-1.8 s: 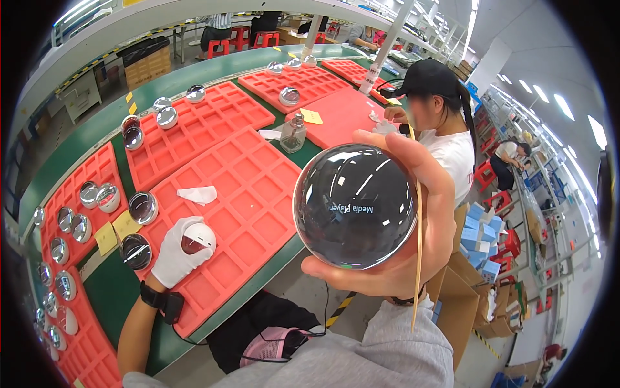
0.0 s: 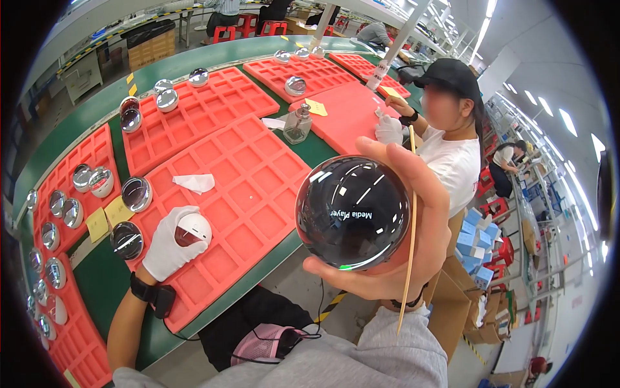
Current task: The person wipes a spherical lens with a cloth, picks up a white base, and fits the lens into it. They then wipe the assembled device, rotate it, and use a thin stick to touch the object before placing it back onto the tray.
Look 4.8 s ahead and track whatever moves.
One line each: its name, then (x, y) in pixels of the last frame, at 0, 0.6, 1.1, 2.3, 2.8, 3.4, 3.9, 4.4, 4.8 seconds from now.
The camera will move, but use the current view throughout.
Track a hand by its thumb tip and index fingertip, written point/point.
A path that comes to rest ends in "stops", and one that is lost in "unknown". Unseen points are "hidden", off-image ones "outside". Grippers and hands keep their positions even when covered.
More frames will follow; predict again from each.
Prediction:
spherical media player with dark lens: (353, 213) (354, 217) (54, 322) (89, 142) (214, 90) (327, 100) (324, 104) (325, 99) (333, 95)
white spherical device with reddish patch: (193, 231) (197, 230) (213, 219) (219, 231) (205, 233) (204, 236) stops
thin wooden stick: (413, 233) (405, 227) (272, 174) hidden hidden hidden hidden hidden hidden
left hand: (205, 246)/(195, 211) (208, 245)/(198, 210) (222, 237)/(210, 205) (223, 242)/(219, 227) (219, 249)/(210, 217) (215, 253)/(206, 215) stops
right hand: (306, 255)/(398, 137) (318, 259)/(383, 155) (238, 221)/(248, 140) (104, 148)/(104, 118) (283, 123)/(303, 93) (334, 117)/(355, 108) (335, 117)/(356, 100) (335, 110)/(354, 95) (340, 103)/(356, 90)

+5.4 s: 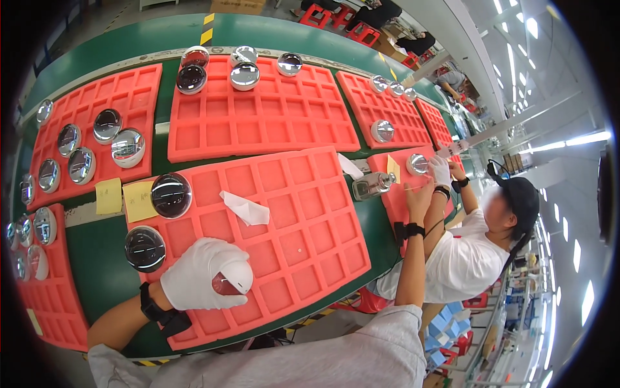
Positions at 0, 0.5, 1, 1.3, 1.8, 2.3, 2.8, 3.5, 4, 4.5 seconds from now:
white spherical device with reddish patch: (232, 277) (231, 277) (231, 279) (239, 274) (242, 279) (247, 279) stops
thin wooden stick: hidden hidden hidden (430, 230) (254, 237) (240, 224) (234, 228) (234, 232) (237, 238) (239, 235)
left hand: (242, 302)/(244, 260) (241, 299)/(242, 259) (240, 305)/(243, 262) (243, 297)/(244, 250) (243, 295)/(239, 269) (248, 292)/(245, 244) (245, 299)/(251, 247) (243, 295)/(247, 255) (241, 299)/(245, 267) (241, 297)/(242, 271)
right hand: (405, 182)/(430, 173) (396, 180)/(416, 171) (411, 186)/(421, 178) (411, 213)/(381, 203) (247, 243)/(247, 268) (234, 227)/(239, 256) (225, 236)/(235, 261) (222, 242)/(239, 266) (224, 239)/(235, 261) (233, 241)/(239, 263)

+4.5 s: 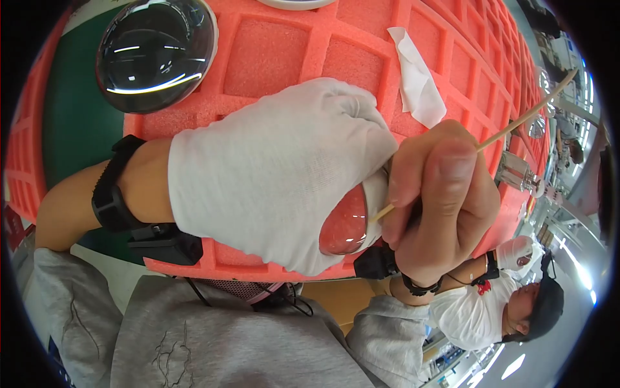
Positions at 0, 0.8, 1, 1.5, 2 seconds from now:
thin wooden stick: (479, 148) (480, 139) (480, 148) (482, 146) (482, 186)
left hand: (321, 233)/(358, 194) (312, 236)/(377, 175) (318, 232)/(379, 172) (315, 231)/(368, 184) (332, 233)/(351, 193)
right hand: (471, 155)/(398, 194) (463, 140)/(399, 186) (447, 139)/(390, 185) (449, 142)/(393, 194) (395, 212)/(371, 213)

